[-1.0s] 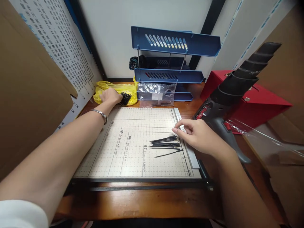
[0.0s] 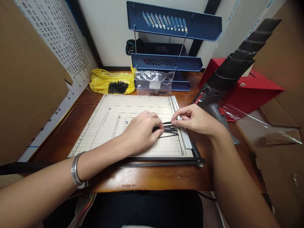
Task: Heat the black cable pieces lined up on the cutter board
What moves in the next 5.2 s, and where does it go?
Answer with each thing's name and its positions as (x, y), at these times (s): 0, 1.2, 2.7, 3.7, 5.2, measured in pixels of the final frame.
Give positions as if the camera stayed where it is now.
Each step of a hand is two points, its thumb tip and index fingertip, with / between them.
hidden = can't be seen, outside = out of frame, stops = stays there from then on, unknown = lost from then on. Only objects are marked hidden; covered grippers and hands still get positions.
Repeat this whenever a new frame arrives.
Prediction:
left hand: (162, 129)/(162, 132) (158, 127)/(154, 132) (162, 122)/(166, 125) (169, 126)/(169, 129) (170, 126)/(170, 128)
right hand: (172, 124)/(172, 125) (176, 125)/(176, 129) (177, 120)/(172, 122) (178, 124)/(177, 126) (180, 124)/(179, 127)

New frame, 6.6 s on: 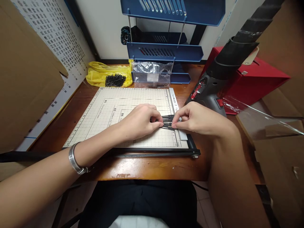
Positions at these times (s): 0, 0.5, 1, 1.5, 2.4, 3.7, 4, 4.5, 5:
left hand: (161, 124)/(162, 126) (164, 124)/(164, 127) (170, 124)/(170, 127) (167, 125)/(167, 127) (168, 129)/(165, 131) (169, 116)/(169, 119) (171, 116)/(170, 120) (168, 119)/(169, 122) (170, 121)/(169, 124)
right hand: (177, 126)/(173, 130) (178, 125)/(176, 129) (178, 124)/(178, 128) (178, 122)/(179, 126) (178, 114)/(177, 116) stops

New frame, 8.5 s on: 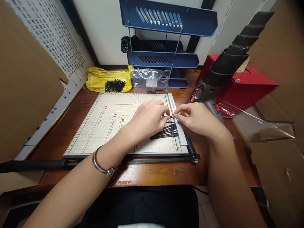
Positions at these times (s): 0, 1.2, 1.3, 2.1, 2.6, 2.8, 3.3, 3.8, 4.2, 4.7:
left hand: (169, 116)/(168, 118) (166, 119)/(167, 123) (167, 119)/(167, 123) (167, 117)/(168, 120) (170, 117)/(170, 120) (170, 116)/(169, 119) (166, 119)/(169, 121) (167, 117)/(167, 120) (169, 129)/(162, 129) (168, 135)/(165, 137)
right hand: (176, 116)/(174, 119) (174, 115)/(174, 118) (173, 115)/(174, 118) (174, 114)/(174, 118) (174, 114)/(174, 116) (176, 113)/(175, 115) (175, 113)/(175, 115) (174, 117)/(172, 118) (170, 118)/(169, 120) (172, 120)/(169, 122)

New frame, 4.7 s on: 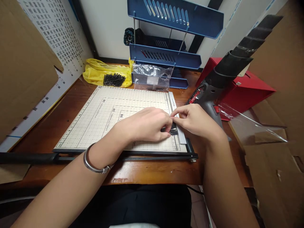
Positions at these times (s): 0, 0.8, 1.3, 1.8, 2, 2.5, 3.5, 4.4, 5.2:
bunch of black cable pieces: (171, 129) (170, 127) (164, 126) (166, 127) (167, 127) (169, 127) (170, 127) (172, 128) (164, 126)
left hand: (167, 134)/(164, 135) (166, 128)/(163, 129) (160, 121)/(160, 123) (163, 124)/(162, 124) (164, 123)/(163, 123) (163, 126)/(163, 130) (165, 126)/(164, 130) (167, 126)/(166, 130) (161, 128)/(160, 119)
right hand: (172, 118)/(169, 120) (174, 120)/(172, 122) (173, 125)/(173, 128) (174, 125)/(174, 127) (174, 123)/(174, 126) (174, 122)/(173, 125) (173, 119)/(174, 122) (174, 118)/(175, 121) (174, 117)/(171, 119)

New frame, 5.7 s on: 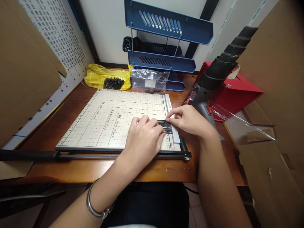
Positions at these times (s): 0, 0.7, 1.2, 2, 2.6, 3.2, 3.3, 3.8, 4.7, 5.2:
bunch of black cable pieces: (164, 126) (166, 126) (162, 126) (158, 126) stops
left hand: (163, 131)/(160, 134) (164, 129)/(162, 133) (176, 140)/(164, 120) (184, 148)/(167, 122) (178, 146)/(166, 120) (158, 138)/(157, 122) (161, 141)/(161, 125) (164, 145)/(164, 128) (164, 143)/(162, 127) (162, 143)/(161, 126)
right hand: (168, 119)/(166, 122) (169, 120)/(167, 123) (167, 117)/(167, 120) (169, 110)/(169, 112) (181, 126)/(175, 116) (171, 134)/(168, 120) (173, 137)/(168, 124) (170, 140)/(168, 126) (168, 141)/(168, 127) (165, 138)/(170, 119)

